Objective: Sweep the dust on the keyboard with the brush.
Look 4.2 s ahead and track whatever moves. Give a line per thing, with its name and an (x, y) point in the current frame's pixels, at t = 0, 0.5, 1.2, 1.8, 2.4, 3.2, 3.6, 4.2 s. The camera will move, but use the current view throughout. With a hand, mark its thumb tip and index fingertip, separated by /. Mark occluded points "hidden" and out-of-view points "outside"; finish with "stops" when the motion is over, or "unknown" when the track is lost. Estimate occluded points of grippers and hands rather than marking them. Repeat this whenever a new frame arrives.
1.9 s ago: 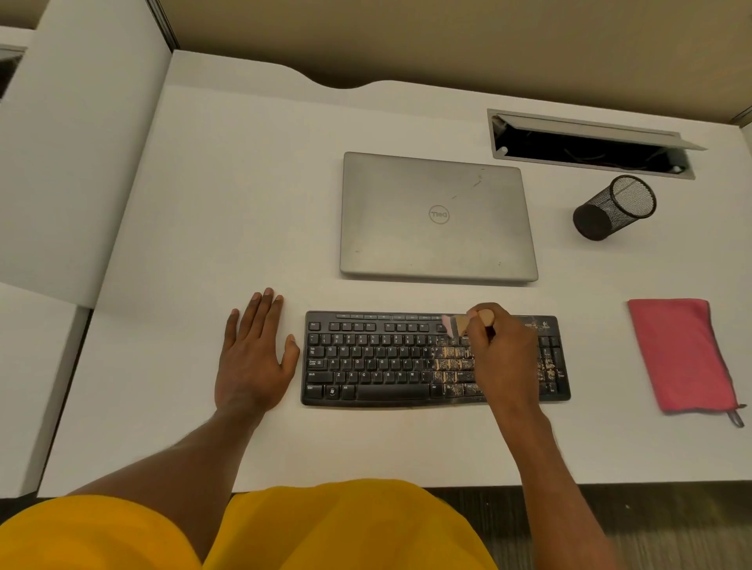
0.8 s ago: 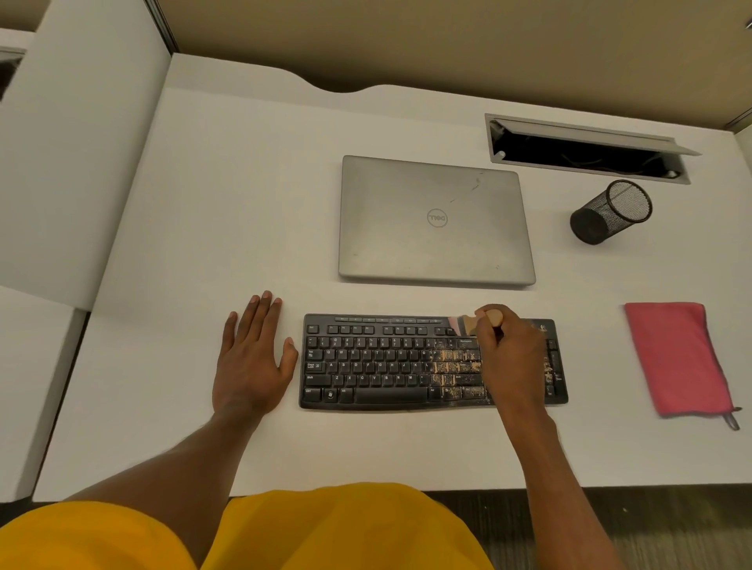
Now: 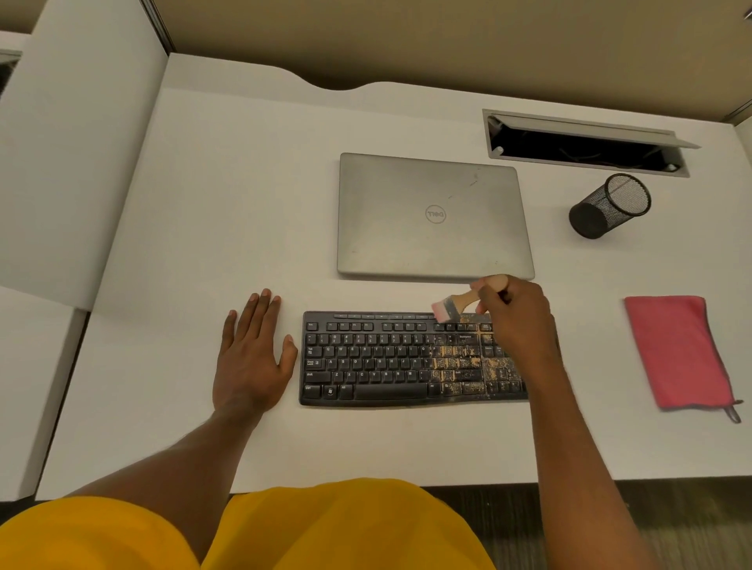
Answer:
small wooden brush with pink bristles: (466, 300) (502, 297) (537, 295) (543, 295) (568, 303) (574, 309) (476, 305) (451, 320)
right hand: (488, 284)/(476, 287) (521, 283)/(510, 286) (552, 284)/(542, 284) (560, 286)/(549, 284) (591, 297)/(576, 291) (606, 307)/(592, 303) (494, 299)/(481, 298) (463, 318)/(451, 315)

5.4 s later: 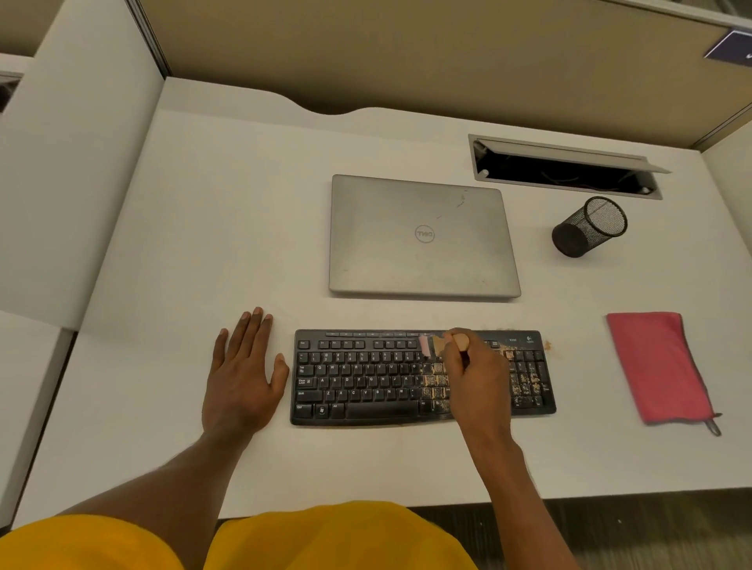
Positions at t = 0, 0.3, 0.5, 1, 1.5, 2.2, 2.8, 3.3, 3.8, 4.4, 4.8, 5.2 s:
small wooden brush with pink bristles: (441, 344) (444, 344) (444, 360) (445, 341) (441, 354) (440, 352) (447, 343) (437, 355) (439, 363) (448, 365) (453, 357) (449, 355)
right hand: (455, 340)/(444, 354) (456, 339)/(447, 356) (456, 343)/(447, 364) (456, 338)/(446, 351) (450, 340)/(444, 355) (451, 339)/(443, 355) (458, 338)/(446, 344) (450, 349)/(438, 355) (450, 363)/(438, 365) (460, 362)/(449, 364) (463, 355)/(452, 360) (461, 348)/(450, 359)

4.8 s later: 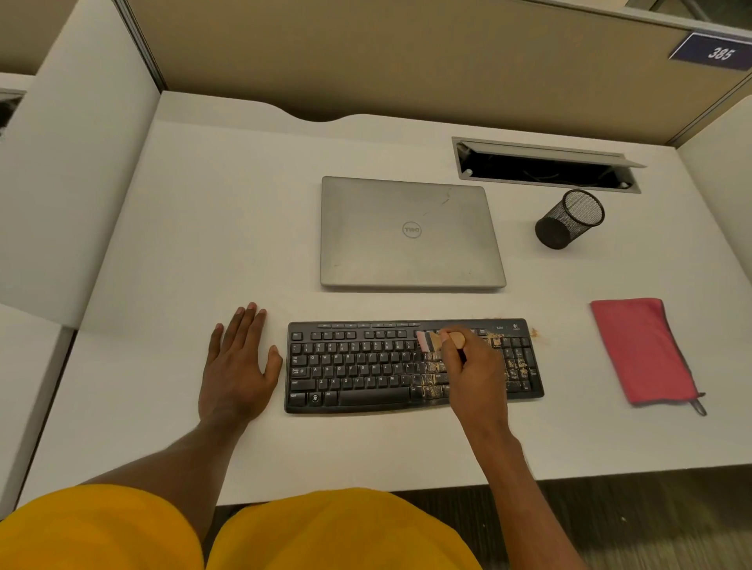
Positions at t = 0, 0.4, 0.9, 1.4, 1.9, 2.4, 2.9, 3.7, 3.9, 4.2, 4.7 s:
small wooden brush with pink bristles: (438, 340) (434, 337) (408, 349) (431, 349) (428, 356) (430, 364) (436, 356) (416, 370) (449, 366) (407, 383) (403, 388)
right hand: (448, 337)/(438, 342) (445, 330)/(436, 342) (416, 341)/(405, 341) (430, 341)/(418, 342) (439, 345)/(427, 344) (431, 360)/(419, 357) (443, 350)/(432, 347) (427, 366)/(411, 364) (459, 361)/(446, 355) (422, 388)/(404, 381) (411, 387)/(397, 386)

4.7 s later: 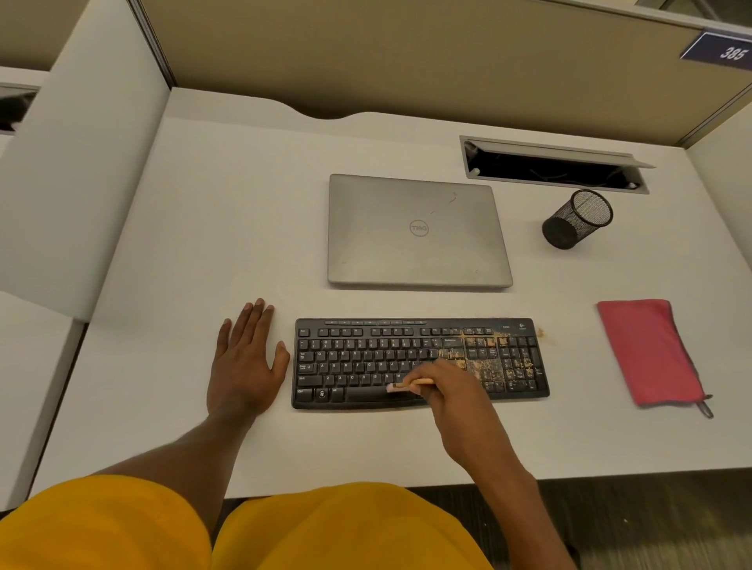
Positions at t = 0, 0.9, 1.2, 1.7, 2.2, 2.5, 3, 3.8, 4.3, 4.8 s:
small wooden brush with pink bristles: (410, 385) (447, 378) (442, 397) (433, 399) (443, 400) (453, 369) (457, 372) (464, 414) (468, 407) (456, 416)
right hand: (418, 384)/(404, 383) (455, 380)/(447, 373) (449, 389)/(441, 393) (440, 386)/(432, 390) (450, 396)/(440, 400) (463, 376)/(454, 369) (467, 376)/(457, 367) (473, 412)/(462, 407) (477, 404)/(468, 404) (466, 419)/(455, 418)

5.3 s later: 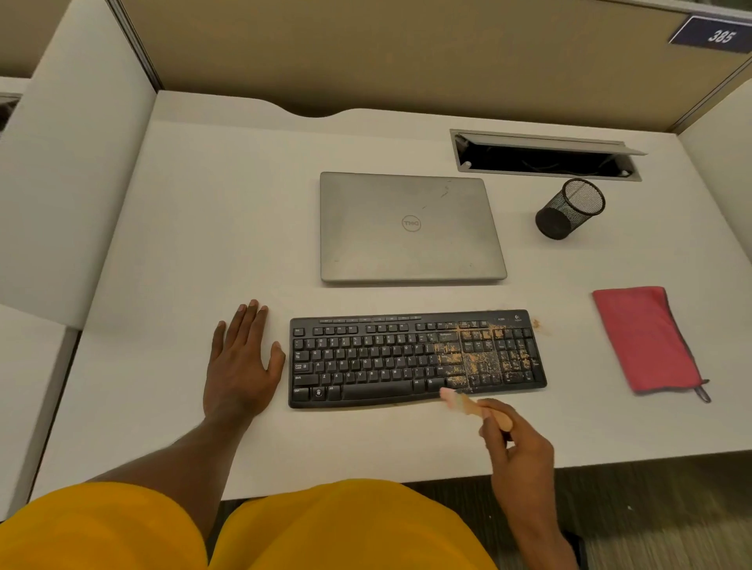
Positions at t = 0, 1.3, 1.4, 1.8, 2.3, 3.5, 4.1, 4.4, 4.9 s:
small wooden brush with pink bristles: (475, 408) (428, 320) (418, 322) (448, 315) (454, 325) (469, 308) (465, 305) (461, 325) (448, 337)
right hand: (491, 419)/(484, 402) (437, 314)/(427, 314) (429, 315)/(419, 316) (457, 304)/(446, 308) (463, 317)/(452, 321) (481, 299)/(470, 306) (479, 291)/(470, 306) (476, 303)/(470, 322) (460, 324)/(452, 336)

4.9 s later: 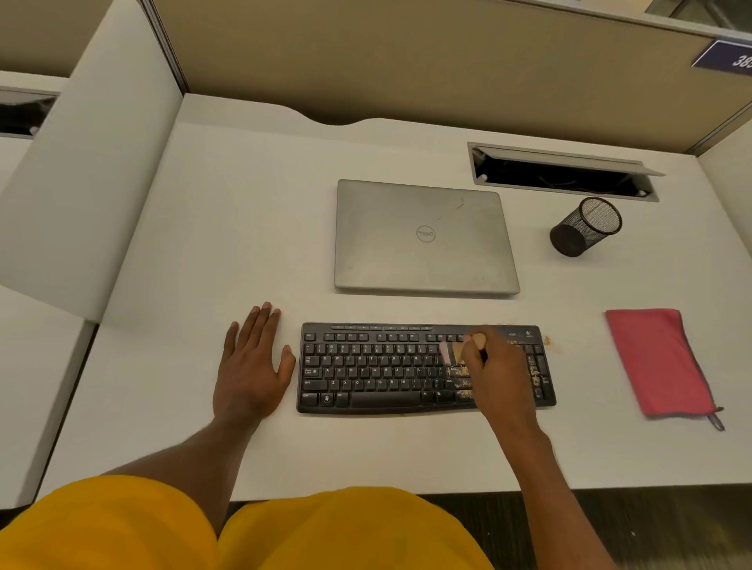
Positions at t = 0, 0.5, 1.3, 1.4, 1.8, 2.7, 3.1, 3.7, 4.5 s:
small wooden brush with pink bristles: (459, 350) (458, 350) (463, 354) (441, 349) (463, 352) (448, 356) (442, 355) (446, 361) (461, 359)
right hand: (472, 338)/(464, 349) (471, 343)/(462, 350) (469, 342)/(462, 350) (450, 342)/(443, 341) (470, 342)/(461, 346) (461, 346)/(449, 346) (455, 348)/(442, 347) (458, 355)/(445, 352) (467, 354)/(454, 351)

